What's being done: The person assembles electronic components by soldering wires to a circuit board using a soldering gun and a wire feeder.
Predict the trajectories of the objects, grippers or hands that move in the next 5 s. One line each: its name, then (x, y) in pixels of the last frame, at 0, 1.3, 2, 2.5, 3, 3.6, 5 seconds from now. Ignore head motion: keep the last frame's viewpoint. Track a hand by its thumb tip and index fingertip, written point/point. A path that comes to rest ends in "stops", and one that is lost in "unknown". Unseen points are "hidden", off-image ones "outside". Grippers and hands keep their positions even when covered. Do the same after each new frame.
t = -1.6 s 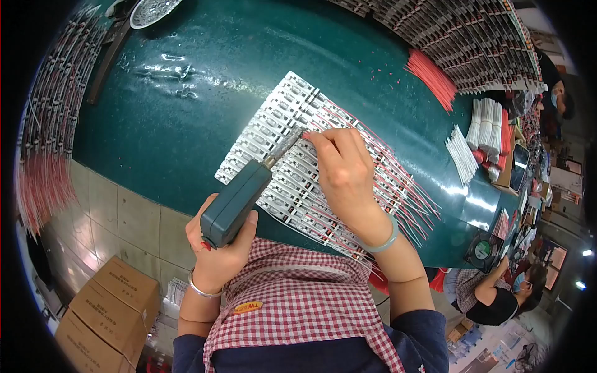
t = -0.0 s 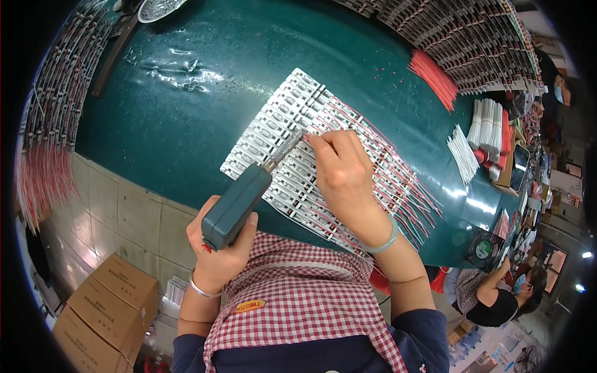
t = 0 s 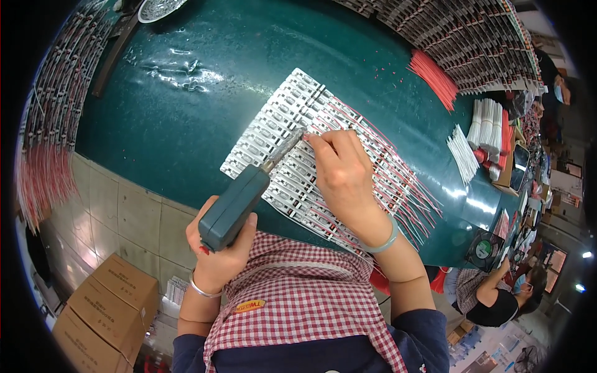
dark green soldering gun: (241, 200) (238, 209) (230, 214) (236, 216) (229, 220) (238, 215) (233, 221)
left hand: (251, 218)/(244, 207) (246, 225)/(240, 215) (243, 231)/(234, 217) (245, 233)/(237, 220) (242, 234)/(235, 222) (245, 230)/(240, 220) (241, 235)/(235, 226)
right hand: (319, 148)/(315, 139) (314, 158)/(309, 146) (314, 160)/(309, 150) (310, 165)/(304, 153) stops

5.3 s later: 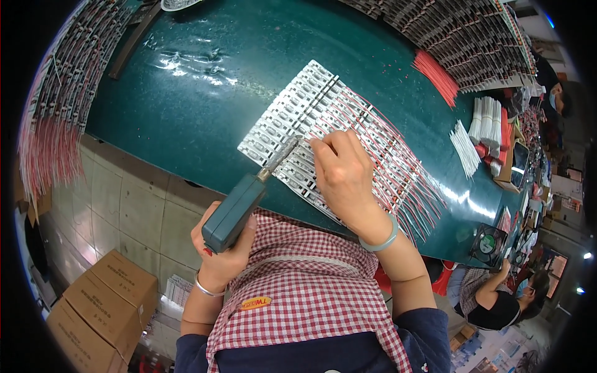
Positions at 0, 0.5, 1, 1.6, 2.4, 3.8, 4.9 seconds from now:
dark green soldering gun: (240, 206) (224, 201) (203, 187) (190, 187) (209, 210) (234, 218) (232, 221)
few red wires: hidden hidden hidden (423, 59) (306, 152) (306, 152) (299, 157)
left hand: (252, 220)/(245, 209) (244, 218)/(233, 202) (220, 212)/(209, 184) (215, 213)/(212, 189) (234, 228)/(221, 209) (249, 231)/(239, 216) (247, 234)/(238, 224)
right hand: (319, 149)/(316, 143) (323, 155)/(319, 149) (423, 75)/(425, 71) (427, 76)/(424, 70) (320, 161)/(313, 152) (319, 163)/(314, 153) (312, 166)/(307, 158)

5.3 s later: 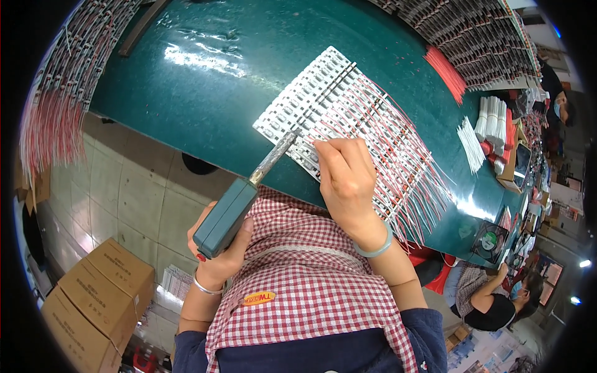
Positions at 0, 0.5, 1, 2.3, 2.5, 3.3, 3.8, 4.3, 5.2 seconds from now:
few red wires: (312, 143) (308, 145) (307, 145) (303, 149) stops
right hand: (322, 152)/(320, 144) (317, 156)/(315, 149) (316, 156)/(315, 149) (309, 156)/(311, 154) (309, 153)/(311, 151) (313, 154)/(317, 152) stops

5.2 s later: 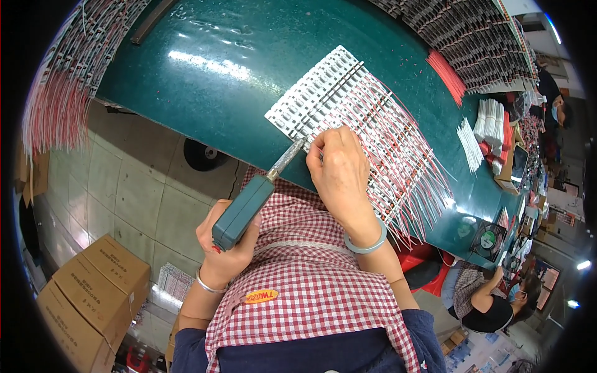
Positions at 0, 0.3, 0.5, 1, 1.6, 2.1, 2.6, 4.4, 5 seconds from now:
dark green soldering gun: (249, 205) (244, 207) (250, 206) (249, 209) (238, 208) (237, 208) (244, 209) (209, 171) (164, 166)
left hand: (255, 217)/(248, 212) (253, 219)/(246, 213) (255, 218)/(247, 214) (255, 219)/(248, 215) (250, 222)/(243, 210) (248, 223)/(241, 211) (253, 223)/(245, 212) (239, 192)/(231, 173) (185, 181)/(181, 169)

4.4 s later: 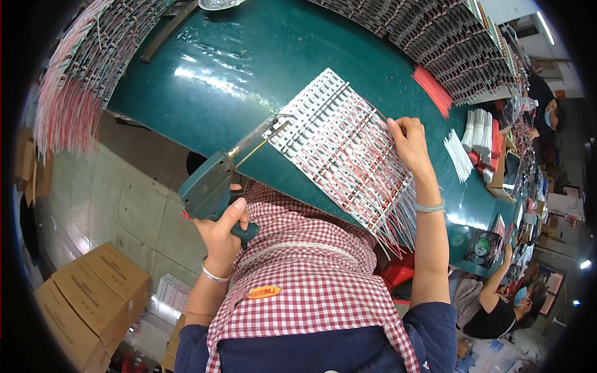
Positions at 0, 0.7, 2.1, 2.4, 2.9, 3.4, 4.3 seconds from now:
dark green soldering gun: (214, 182) (172, 176) (138, 195) (150, 168) (164, 170) (172, 175) (201, 142)
white circuit board panel: hidden hidden (473, 17) (473, 17) (473, 14) (489, 23) (317, 134)
left hand: (240, 201)/(233, 185) (192, 191)/(188, 179) (156, 191)/(150, 182) (177, 170)/(169, 157) (193, 177)/(186, 163) (203, 181)/(193, 167) (223, 156)/(220, 139)
right hand: (388, 122)/(394, 129) (379, 127)/(377, 128) (456, 17)/(476, 11) (467, 44)/(478, 30) (467, 34)/(473, 17) (504, 63)/(504, 45) (331, 178)/(350, 146)

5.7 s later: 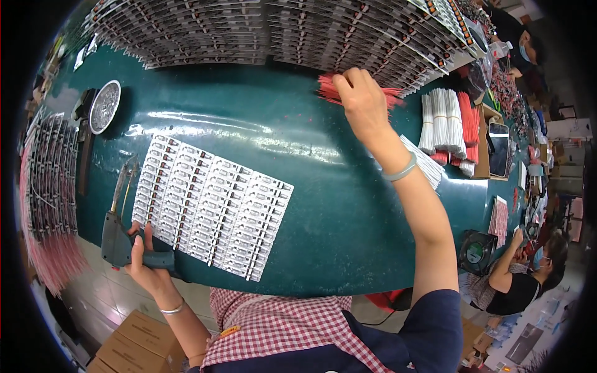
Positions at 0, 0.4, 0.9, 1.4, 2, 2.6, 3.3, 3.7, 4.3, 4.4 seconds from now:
dark green soldering gun: (118, 238) (113, 268) (142, 297) (227, 268) (249, 251) (240, 257) (237, 261) (249, 259) (237, 267) (238, 268)
small bunch of red wires: (359, 91) (371, 110) (374, 132) (328, 197) (331, 198) (330, 199) (329, 203) stops
left hand: (137, 238)/(123, 227) (138, 271)/(122, 252) (177, 315)/(158, 282) (248, 287)/(235, 266) (262, 264)/(252, 256) (258, 271)/(247, 260) (255, 284)/(241, 262) (260, 275)/(254, 265) (255, 281)/(245, 269) (255, 283)/(245, 271)
right hand: (345, 90)/(339, 81) (329, 147)/(324, 144) (340, 165)/(336, 161) (315, 197)/(309, 188) (313, 203)/(307, 189) (312, 203)/(307, 189) (309, 205)/(304, 195) stops

